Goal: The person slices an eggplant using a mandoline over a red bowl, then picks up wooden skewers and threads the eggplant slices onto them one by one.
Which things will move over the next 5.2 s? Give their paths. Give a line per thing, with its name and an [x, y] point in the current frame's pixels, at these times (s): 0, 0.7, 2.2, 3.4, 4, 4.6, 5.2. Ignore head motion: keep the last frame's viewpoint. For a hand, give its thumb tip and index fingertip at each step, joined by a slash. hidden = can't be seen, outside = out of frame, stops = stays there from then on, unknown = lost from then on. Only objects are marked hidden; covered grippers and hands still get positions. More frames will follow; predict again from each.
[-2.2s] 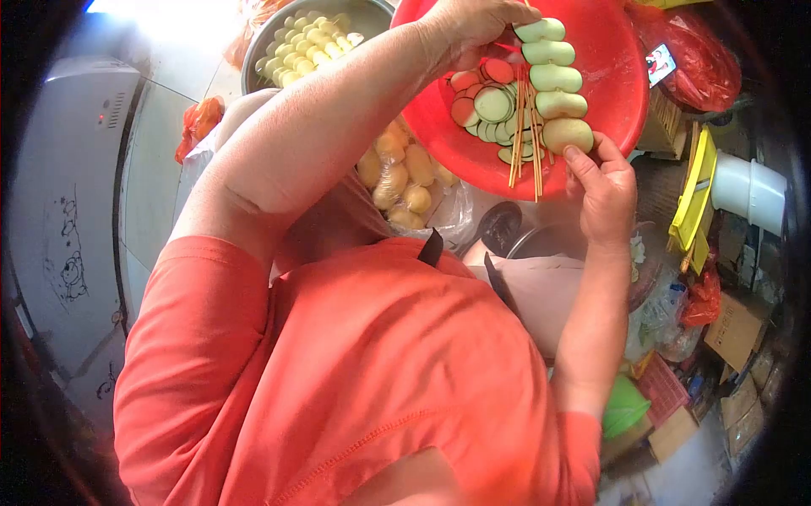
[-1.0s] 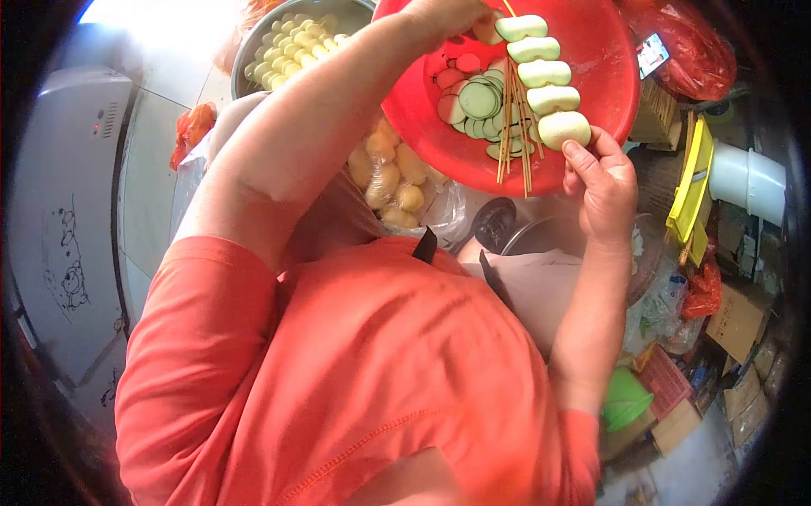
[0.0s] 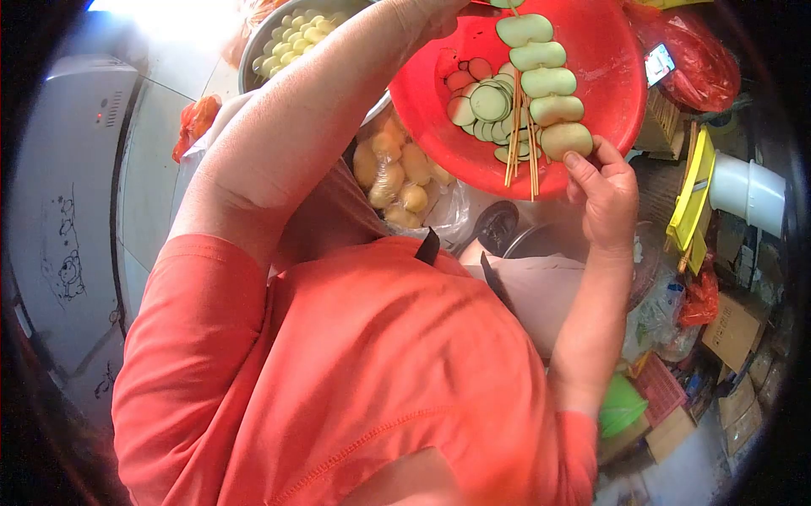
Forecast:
wooden skewer with eggplant slices: [547, 82] [548, 79] [546, 82] [541, 81] [543, 73] [538, 55] [547, 47]
round eggplant slice: [507, 3] [515, 11] [509, 11] [515, 15] [516, 7] [522, 10] [532, 5]
left hand: outside outside/[517, 4] outside outside outside [530, 23]/[534, 22] [559, 63]/[556, 55]
right hand: [570, 151]/[567, 142] [571, 147]/[570, 135] [576, 156]/[573, 142] [561, 149]/[561, 140] [565, 147]/[562, 134] [555, 143]/[555, 126] [566, 129]/[560, 117]

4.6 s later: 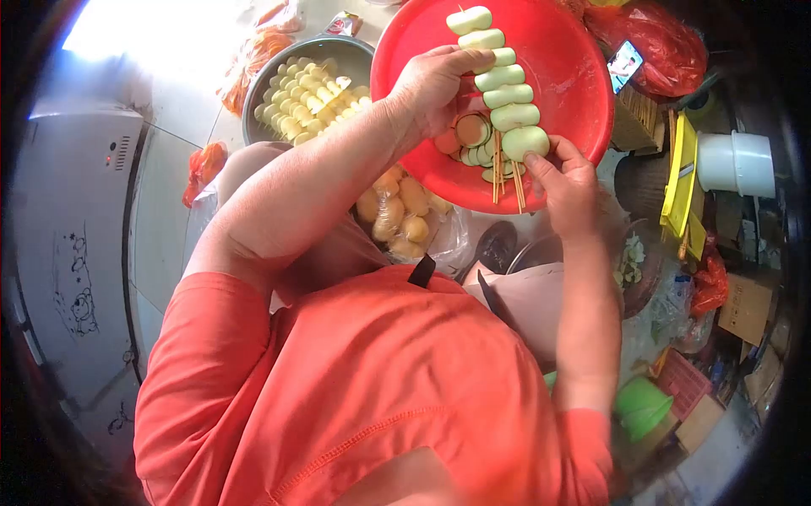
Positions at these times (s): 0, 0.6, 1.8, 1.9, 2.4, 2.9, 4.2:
wooden skewer with eggplant slices: [501, 78] [506, 70] [529, 85] [575, 86] [623, 279] [558, 314] [554, 332]
round eggplant slice: [482, 40] [488, 35] [510, 39] [565, 38] hidden hidden hidden
round eggplant slice: [469, 19] [478, 13] [504, 21] [556, 22] hidden hidden hidden
left hand: [488, 51]/[494, 50] [517, 83]/[517, 76] [455, 14]/[460, 21] [460, 17]/[465, 22] [579, 498]/[600, 483] outside [591, 446]/[593, 439]
right hand: [527, 155]/[526, 140] [535, 140]/[529, 130] [556, 152]/[550, 145] [593, 159]/[587, 154] [603, 313]/[603, 308] [540, 333]/[542, 326] [527, 349]/[523, 350]

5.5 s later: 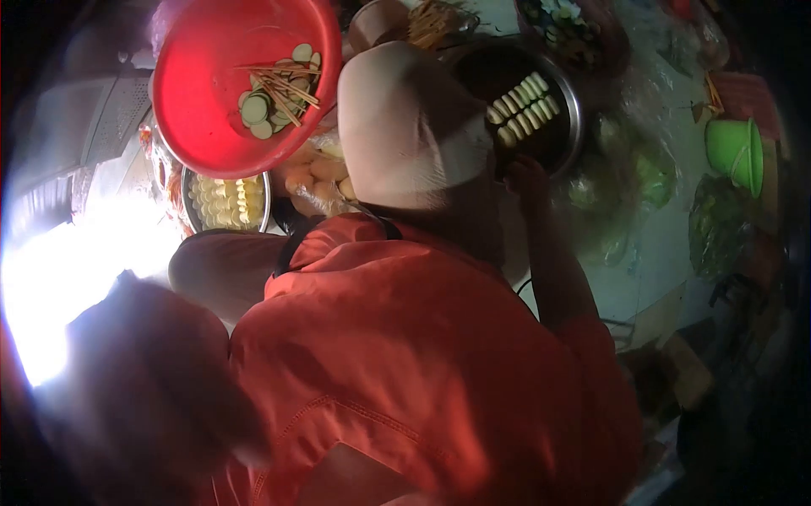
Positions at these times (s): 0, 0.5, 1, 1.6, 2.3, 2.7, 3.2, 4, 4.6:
thin wooden skewer: hidden hidden hidden [263, 76] [269, 78] [203, 111] [200, 113] [197, 105] [208, 96]
round eggplant slice: hidden hidden [250, 111] [199, 108] [196, 108] [175, 110] [159, 121] [200, 100] [233, 94]
round eggplant slice: hidden hidden hidden hidden hidden hidden hidden [221, 134] [255, 112]
left hand: [187, 214]/[179, 220] [195, 118]/[199, 115] [244, 116]/[240, 110] [193, 107]/[195, 105] [187, 109]/[191, 104] [168, 114]/[171, 108] [148, 125]/[148, 115] [186, 102]/[197, 99] [244, 116]/[240, 112]
right hand: [513, 166]/[512, 157] outside [290, 77]/[296, 69] [287, 72]/[294, 61] [294, 71]/[302, 62] [238, 105]/[246, 98] [245, 106]/[251, 103] [229, 108]/[238, 96] [233, 100]/[239, 91]

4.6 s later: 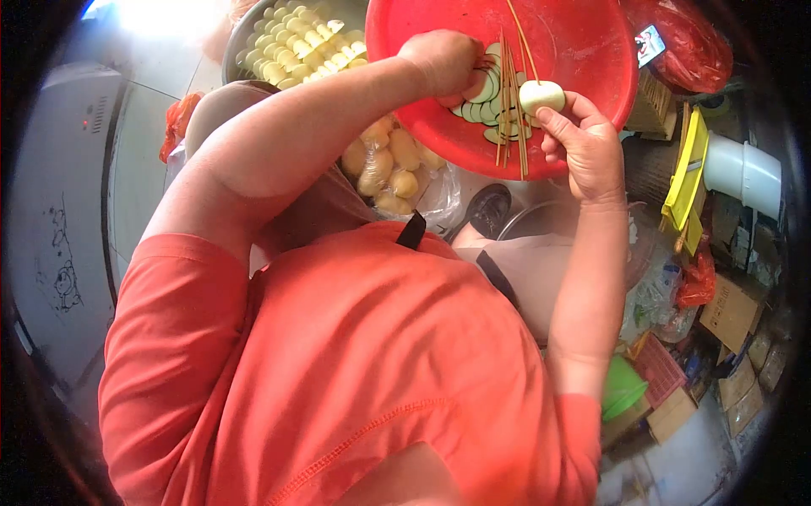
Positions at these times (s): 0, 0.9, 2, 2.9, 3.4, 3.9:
thin wooden skewer: [531, 61] [511, 44] [525, 48] [531, 58] stops
round eggplant slice: [541, 97] [539, 114] [540, 102] [544, 107] [543, 108] [544, 114]
round eggplant slice: [476, 83] hidden [534, 77] [539, 78] [537, 78] [536, 84]
round eggplant slice: hidden hidden hidden [485, 85] [491, 44] outside
left hand: [474, 78]/[469, 63] outside [534, 59]/[525, 66] [468, 88]/[486, 66] [480, 88]/[494, 75] outside
right hand: [541, 109]/[541, 99] [539, 125]/[539, 114] [540, 108]/[538, 100] [546, 114]/[543, 105] [543, 114]/[542, 105] [544, 121]/[544, 111]

